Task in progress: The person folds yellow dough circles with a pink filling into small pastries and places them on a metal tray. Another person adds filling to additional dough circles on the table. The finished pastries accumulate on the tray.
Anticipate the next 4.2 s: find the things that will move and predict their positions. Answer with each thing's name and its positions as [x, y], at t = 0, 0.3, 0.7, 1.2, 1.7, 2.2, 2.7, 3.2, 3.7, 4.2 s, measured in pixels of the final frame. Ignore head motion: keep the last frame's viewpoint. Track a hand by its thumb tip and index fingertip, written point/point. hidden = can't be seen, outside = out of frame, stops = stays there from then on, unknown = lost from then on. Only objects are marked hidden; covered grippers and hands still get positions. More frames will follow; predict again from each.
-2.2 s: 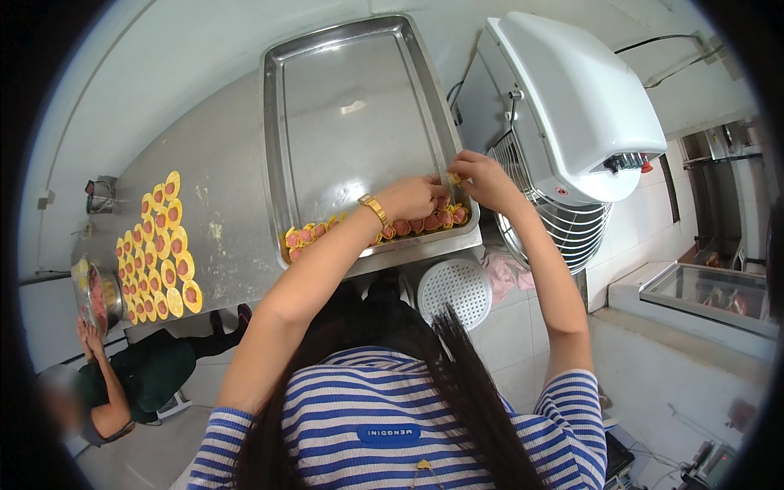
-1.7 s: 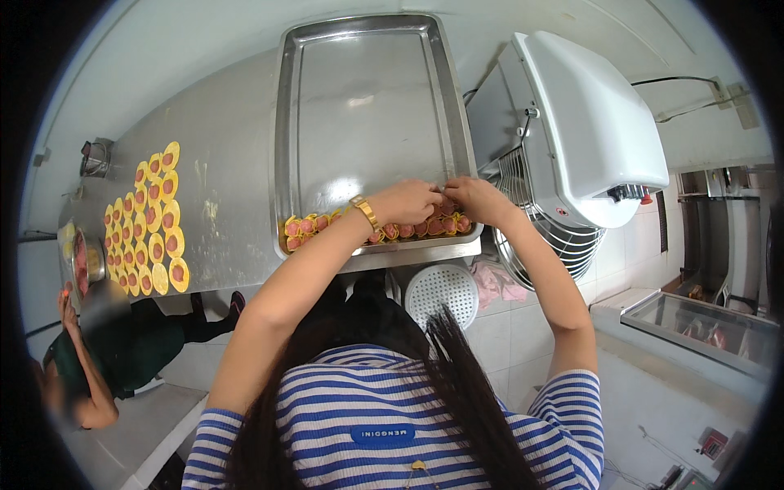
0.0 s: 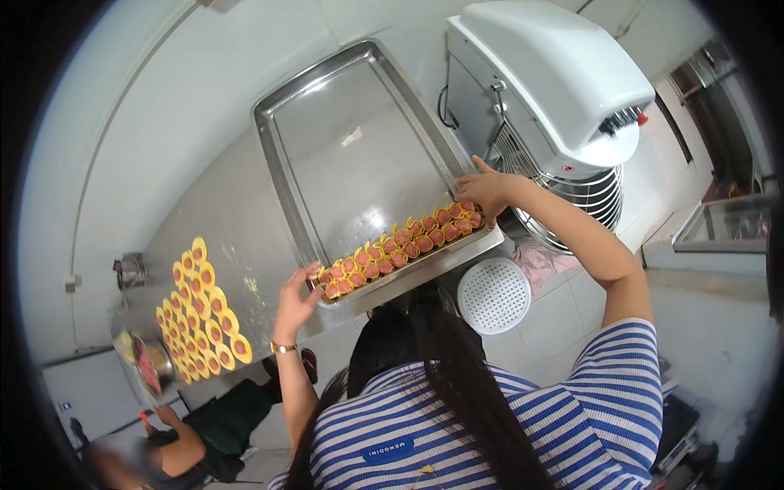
yellow dough wrapper with pink filling: [178, 273] [178, 273] [178, 273] [178, 273] [189, 267] [169, 264] [258, 295] [288, 298] [284, 298] [270, 304]
left hand: [317, 289]/[317, 265] [323, 288]/[318, 262] [272, 282]/[265, 268] [184, 287]/[184, 284] [188, 274]/[189, 274] [167, 270]/[171, 261] [261, 300]/[261, 284] [288, 307]/[287, 292] [289, 302]/[290, 296] [283, 306]/[280, 304]
right hand: [493, 227]/[461, 202] [494, 224]/[469, 205] [505, 219]/[468, 188] [442, 231]/[425, 202] [501, 309]/[510, 284] [469, 272]/[473, 249] [280, 277]/[279, 277] [305, 285]/[303, 279] [297, 289]/[296, 283] [291, 304]/[286, 295]

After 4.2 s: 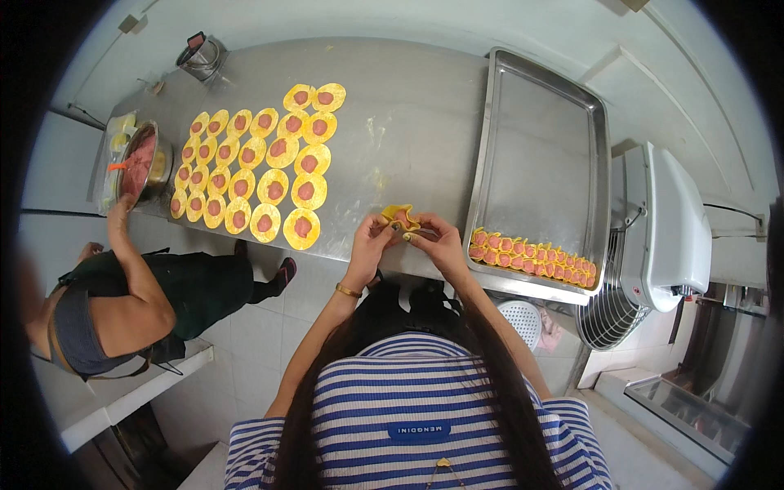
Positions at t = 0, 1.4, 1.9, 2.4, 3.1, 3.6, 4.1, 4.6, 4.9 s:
yellow dough wrapper with pink filling: [401, 219] [410, 229] [415, 224] [412, 217] [409, 217] [411, 219] [446, 205] [482, 221] [481, 224]
left hand: [393, 227]/[390, 223] [410, 236]/[399, 227] [408, 233]/[401, 219] [409, 227]/[406, 215] [409, 225]/[404, 213] [399, 227]/[397, 208] [384, 232]/[383, 214] [393, 237]/[394, 221] [393, 237]/[395, 222]
right hand: [411, 233]/[410, 220] [420, 229]/[411, 217] [431, 223]/[424, 209] [422, 222]/[417, 207] [420, 223]/[412, 208] [428, 226]/[419, 203] [455, 211]/[447, 199] [489, 231]/[478, 217] [492, 231]/[480, 217]

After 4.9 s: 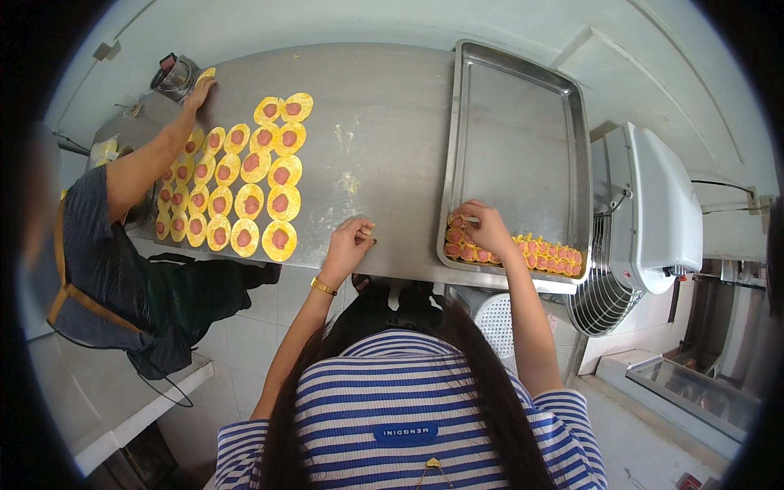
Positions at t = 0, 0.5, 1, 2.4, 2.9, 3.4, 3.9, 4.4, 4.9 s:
yellow dough wrapper with pink filling: [268, 110] [268, 110] [268, 110] [269, 102] [356, 170] [371, 229] [372, 227] [375, 225] [373, 217]
left hand: [371, 241]/[371, 226] [371, 239]/[371, 226] [374, 242]/[374, 229] [257, 103]/[263, 102] [338, 170]/[349, 166] [356, 224]/[363, 222] [363, 232]/[363, 220] [368, 227]/[368, 222] [367, 225]/[362, 216]
right hand: [469, 227]/[456, 214] [475, 219]/[457, 209] [465, 217]/[457, 209] [473, 222]/[460, 210] [414, 182]/[409, 178] [386, 214]/[383, 213] [385, 228]/[381, 217] [388, 226]/[387, 219] [391, 220]/[389, 209]

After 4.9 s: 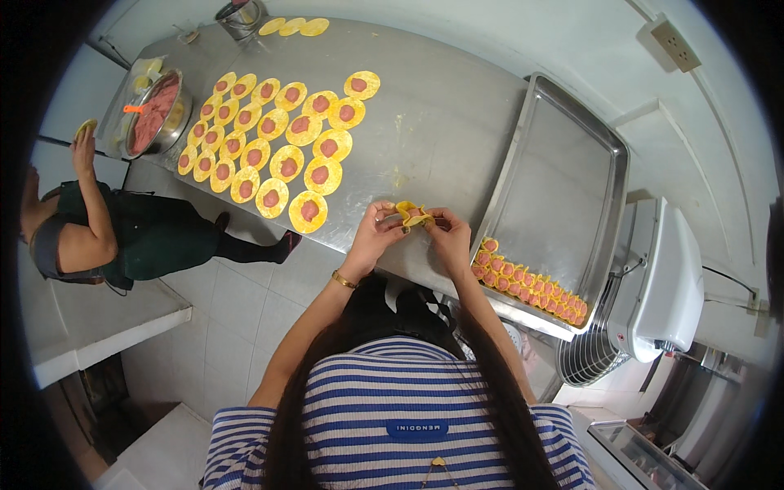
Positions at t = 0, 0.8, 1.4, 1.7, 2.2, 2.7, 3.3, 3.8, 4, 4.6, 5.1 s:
left hand: [402, 223]/[399, 212] [413, 236]/[408, 223] [415, 236]/[411, 223] [416, 233]/[410, 220] [413, 228]/[410, 214] [416, 233]/[414, 221] [416, 221]/[416, 209] [413, 226]/[410, 210] [405, 222]/[405, 207] [408, 222]/[408, 210] [410, 223]/[410, 211]

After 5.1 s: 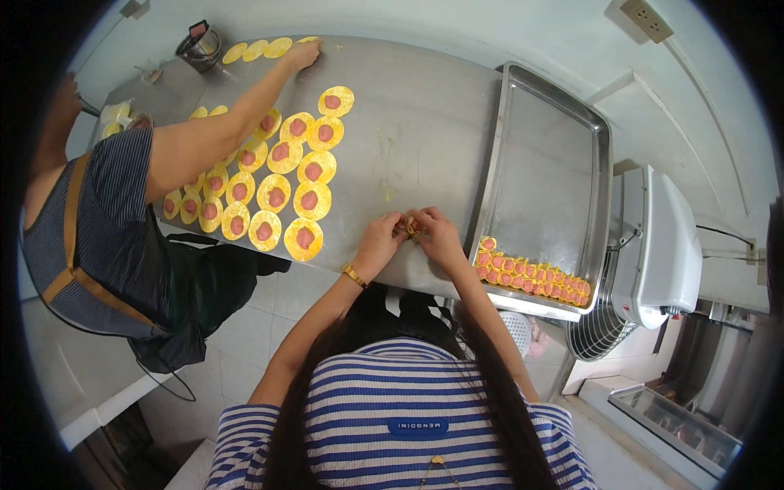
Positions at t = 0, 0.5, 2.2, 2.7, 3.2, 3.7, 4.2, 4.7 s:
yellow dough wrapper with pink filling: [410, 227] [409, 229] [495, 248] [494, 241] [500, 243] stops
yellow dough wrapper with pink filling: [334, 102] [334, 102] [371, 195] [388, 230] [397, 238] [394, 242] [408, 238] [411, 241]
left hand: [405, 234]/[404, 222] [338, 154]/[340, 149] [346, 189]/[355, 187] [364, 230]/[373, 223] [377, 235]/[387, 227] [377, 238]/[386, 229] [392, 237]/[400, 230] [397, 246]/[399, 231]
right hand: [418, 232]/[411, 216] [414, 235]/[404, 221] [501, 246]/[484, 234] [502, 243]/[487, 236] [511, 244]/[495, 235] [509, 245]/[496, 232] [425, 228]/[420, 227] [425, 245]/[420, 233]

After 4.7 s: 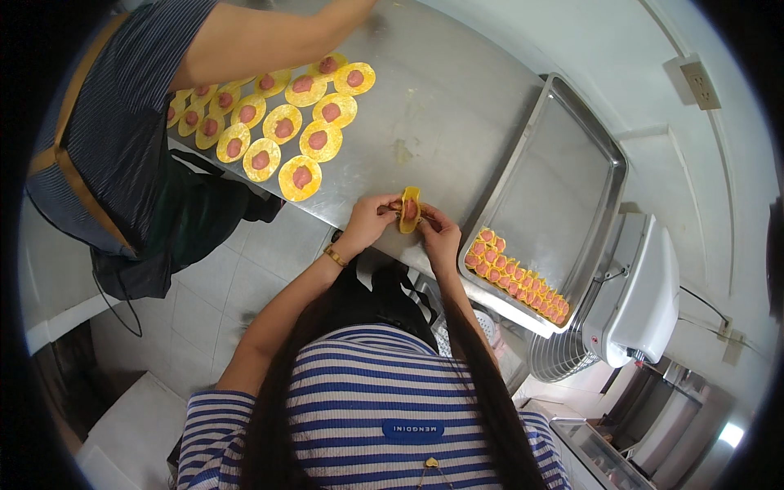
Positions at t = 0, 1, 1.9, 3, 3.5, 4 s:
yellow dough wrapper with pink filling: [409, 211] [409, 213] [418, 214] [421, 216] [424, 215] [428, 213]
left hand: [393, 212]/[400, 198] [401, 220]/[401, 210] [417, 222]/[411, 208] [416, 223]/[412, 210] [416, 221]/[418, 206] [421, 215]/[426, 202]
right hand: [421, 219]/[420, 206] [420, 221]/[421, 205] [430, 218]/[424, 207] [429, 222]/[425, 206] [433, 221]/[435, 202] [436, 221]/[438, 206]

